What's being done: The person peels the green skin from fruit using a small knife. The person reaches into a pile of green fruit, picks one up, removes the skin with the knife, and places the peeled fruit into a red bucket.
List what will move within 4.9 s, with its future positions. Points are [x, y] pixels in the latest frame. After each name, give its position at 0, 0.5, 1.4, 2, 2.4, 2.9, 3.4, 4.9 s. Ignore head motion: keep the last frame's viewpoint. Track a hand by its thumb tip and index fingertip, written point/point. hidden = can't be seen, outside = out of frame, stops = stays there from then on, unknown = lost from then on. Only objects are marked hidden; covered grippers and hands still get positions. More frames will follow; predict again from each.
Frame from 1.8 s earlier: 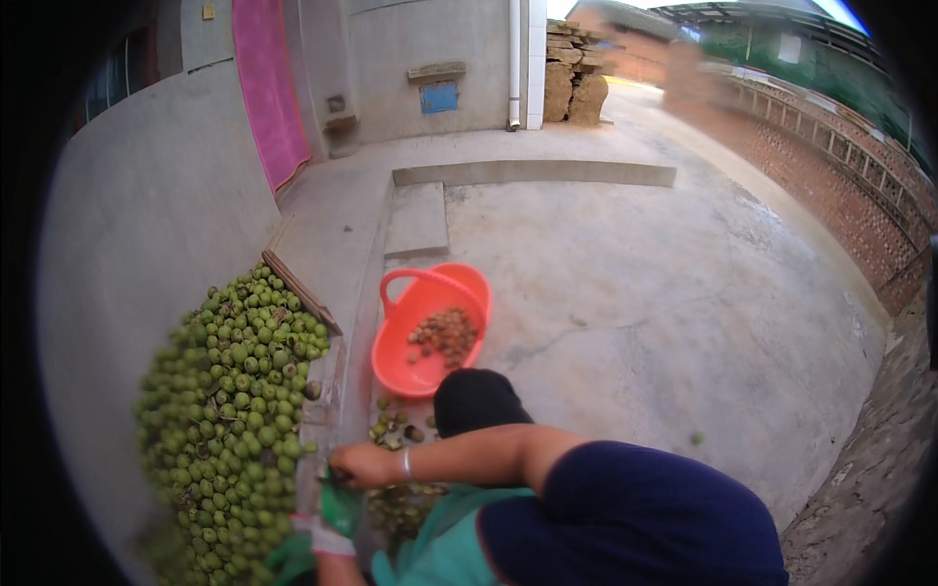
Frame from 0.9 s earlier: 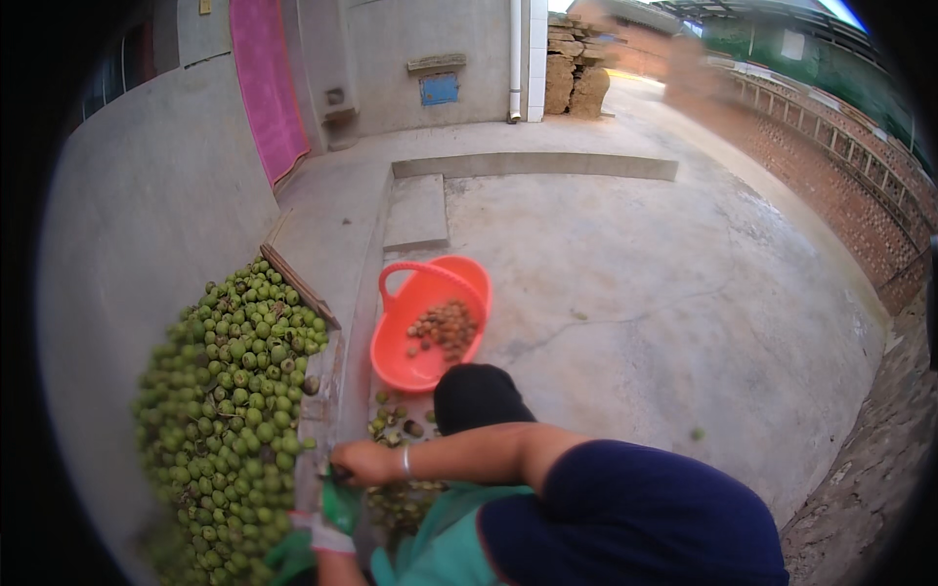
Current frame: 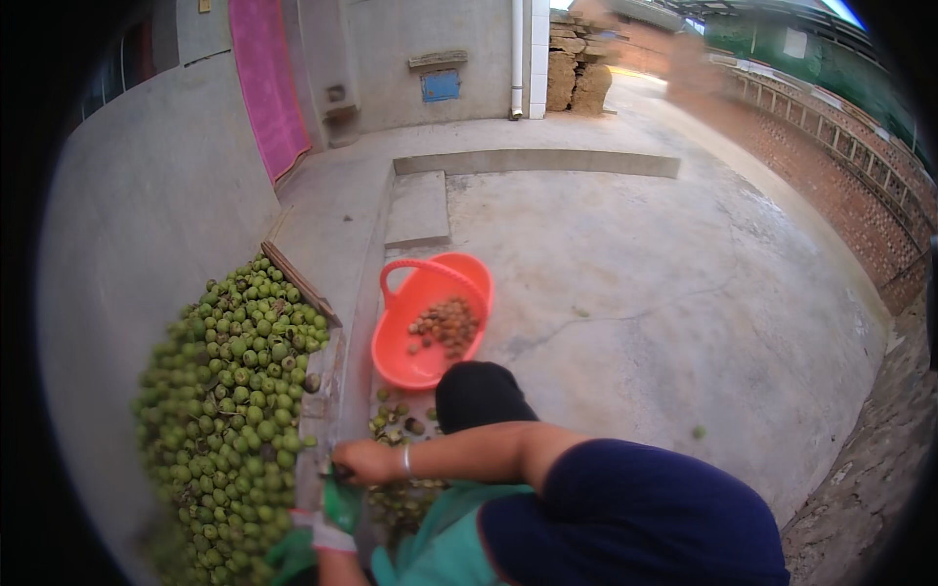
small curved knife with dark handle: [340, 470] [363, 413] [400, 332] [330, 376] [323, 446] [323, 440] [338, 433] [285, 412]
left hand: [316, 460]/[327, 448] [313, 458]/[324, 447] [334, 438]/[351, 431] [345, 450]/[340, 448] [313, 498]/[298, 495] [260, 489]/[259, 487] [182, 512]/[168, 500] [255, 454]/[261, 435]

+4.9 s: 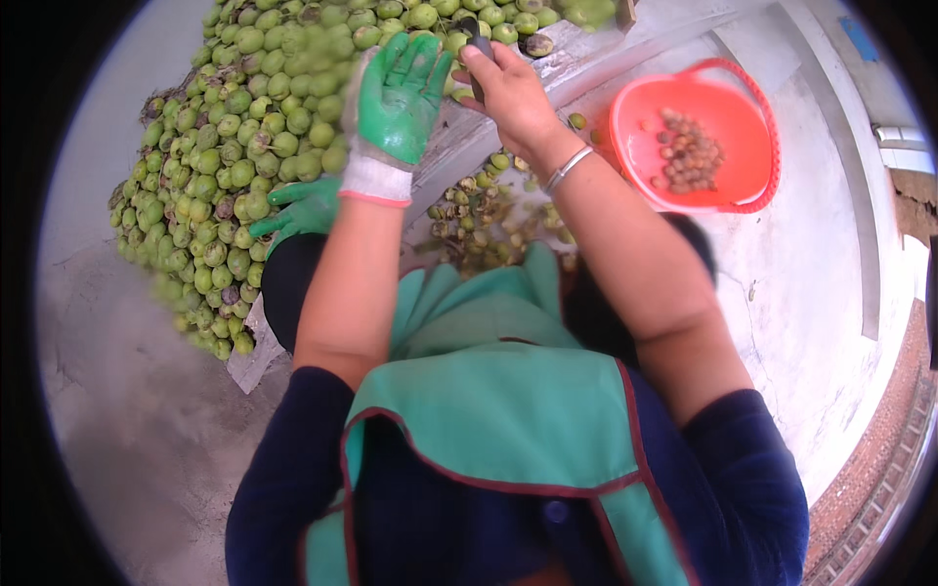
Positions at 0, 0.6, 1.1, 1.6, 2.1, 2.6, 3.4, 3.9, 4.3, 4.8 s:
small curved knife with dark handle: [478, 47] [578, 218] [546, 153] [490, 157] [485, 154] [484, 171] [556, 122] [515, 161] [514, 155] [523, 151]
green-husked walnut: hidden hidden hidden [461, 142] [469, 136] [475, 149] [476, 161] hidden hidden hidden
left hand: [374, 65]/[408, 46] [463, 131]/[484, 126] [470, 146]/[492, 148] [441, 120]/[478, 115] [451, 119]/[460, 113] [464, 132]/[476, 131] [469, 145]/[506, 128] [491, 151]/[500, 129] [494, 151]/[507, 126] [491, 162]/[492, 149]
right hand: [472, 56]/[464, 58] [572, 230]/[573, 222] [523, 168]/[527, 161] [487, 177]/[503, 164] [475, 163]/[495, 165] [480, 185]/[505, 174] [518, 139]/[545, 141] [496, 180]/[515, 159] [497, 179]/[517, 156] [495, 182]/[512, 167]

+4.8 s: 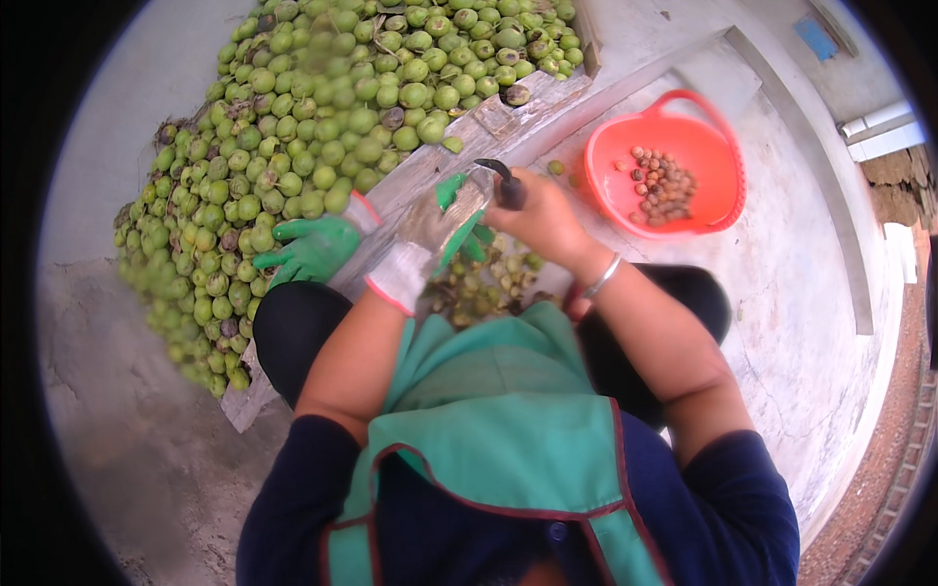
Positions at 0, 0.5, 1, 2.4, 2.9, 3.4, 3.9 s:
small curved knife with dark handle: [509, 186] [529, 171] [516, 180] [551, 145] [480, 115] [441, 103] [260, 166]
left hand: [481, 196]/[481, 187] [454, 184]/[467, 171] [461, 180]/[492, 173] [506, 187]/[501, 177] [445, 140]/[437, 135] [379, 105]/[377, 108] [175, 208]/[186, 193]
right hand: [485, 215]/[499, 201] [487, 198]/[490, 188] [486, 208]/[487, 180] [530, 156]/[542, 152] [448, 129]/[463, 135] [414, 121]/[430, 124] [262, 177]/[253, 165]

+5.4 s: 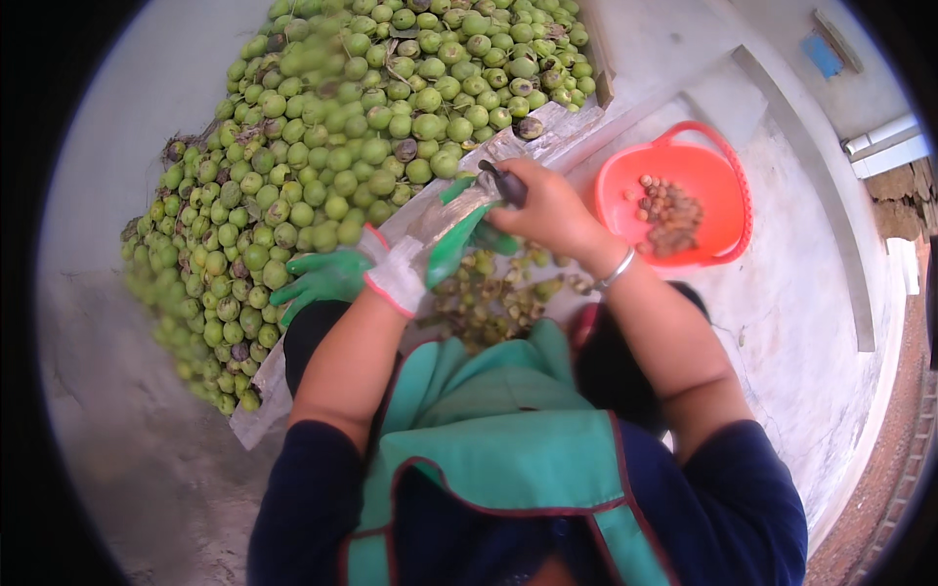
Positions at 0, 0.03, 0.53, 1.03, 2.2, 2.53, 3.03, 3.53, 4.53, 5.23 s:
small curved knife with dark handle: [507, 183] [511, 184] [514, 180] [500, 197] [502, 201] [531, 176] [506, 186] [648, 166] [373, 171] [397, 168]
left hand: [474, 208]/[484, 195] [476, 209]/[485, 196] [468, 199]/[483, 190] [473, 211]/[487, 201] [461, 223]/[465, 197] [459, 189]/[466, 183] [465, 187]/[474, 192] [505, 231]/[489, 208] [203, 193]/[191, 198] [293, 198]/[263, 149]
right hand: [490, 215]/[493, 174] [495, 216]/[496, 174] [499, 215]/[498, 181] [485, 220]/[483, 186] [482, 232]/[490, 199] [505, 194]/[499, 178] [479, 208]/[483, 188] [629, 171]/[635, 152] [365, 191]/[368, 179] [365, 185]/[385, 176]

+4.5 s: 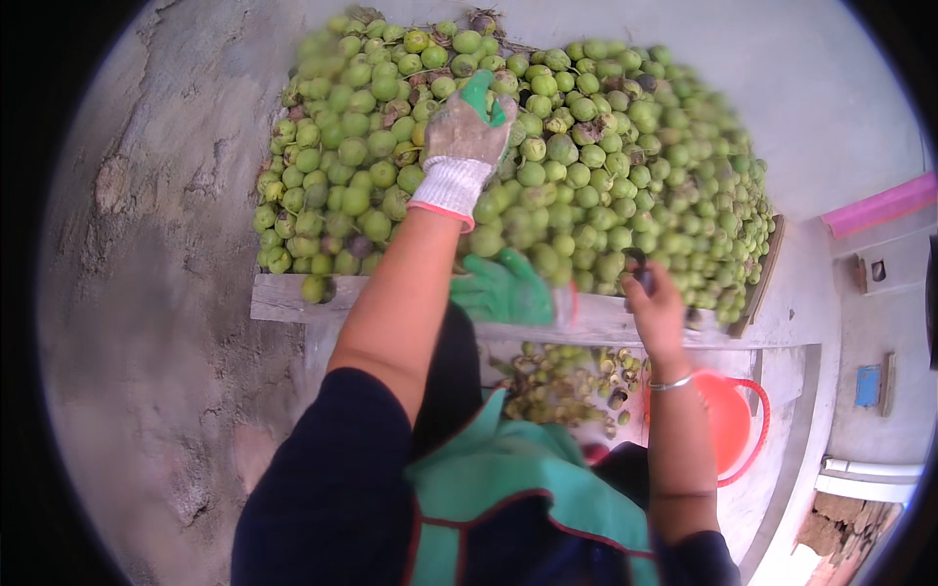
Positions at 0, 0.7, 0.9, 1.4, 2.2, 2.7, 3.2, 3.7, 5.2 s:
small curved knife with dark handle: [643, 275] [694, 323] [706, 361] [703, 403] [690, 393] [690, 386] [682, 386] [696, 397] [694, 392]
green-husked walnut: hidden [654, 252] [682, 348] [675, 394] [667, 384] [661, 365] [665, 374] [673, 386] [676, 382]
left hand: [516, 109]/[485, 88] [651, 273]/[672, 218] [673, 374]/[706, 334] [652, 400]/[691, 379] [650, 397]/[685, 370] [650, 376]/[687, 351] [657, 389]/[692, 363] [658, 400]/[689, 369] [659, 396]/[681, 369]
right hand: [625, 280]/[631, 273] [677, 313]/[678, 313] [691, 358]/[685, 352] [695, 401]/[683, 395] [684, 389]/[672, 389] [698, 393]/[671, 408] [691, 394]/[669, 409] [687, 394]/[670, 388] [689, 387]/[679, 374]

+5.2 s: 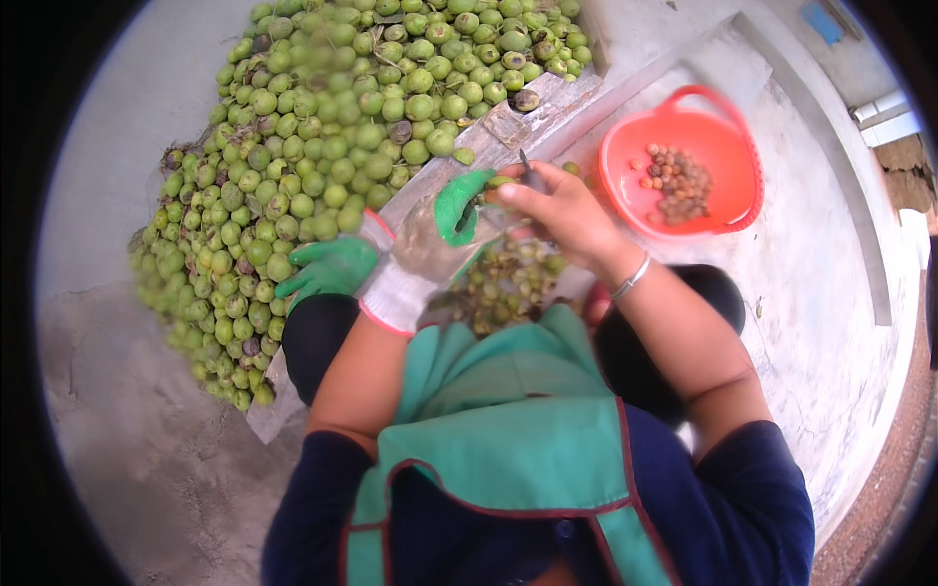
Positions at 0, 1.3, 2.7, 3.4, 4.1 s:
small curved knife with dark handle: [532, 177] [534, 170] [524, 195] [553, 167] [508, 199]
left hand: [497, 220]/[489, 174] [449, 179]/[441, 161] [461, 207]/[467, 186] [465, 194]/[487, 186] [478, 221]/[480, 199]
right hand: [502, 184]/[500, 178] [508, 181]/[499, 172] [492, 220]/[486, 191] [513, 191]/[513, 165] [492, 223]/[495, 192]

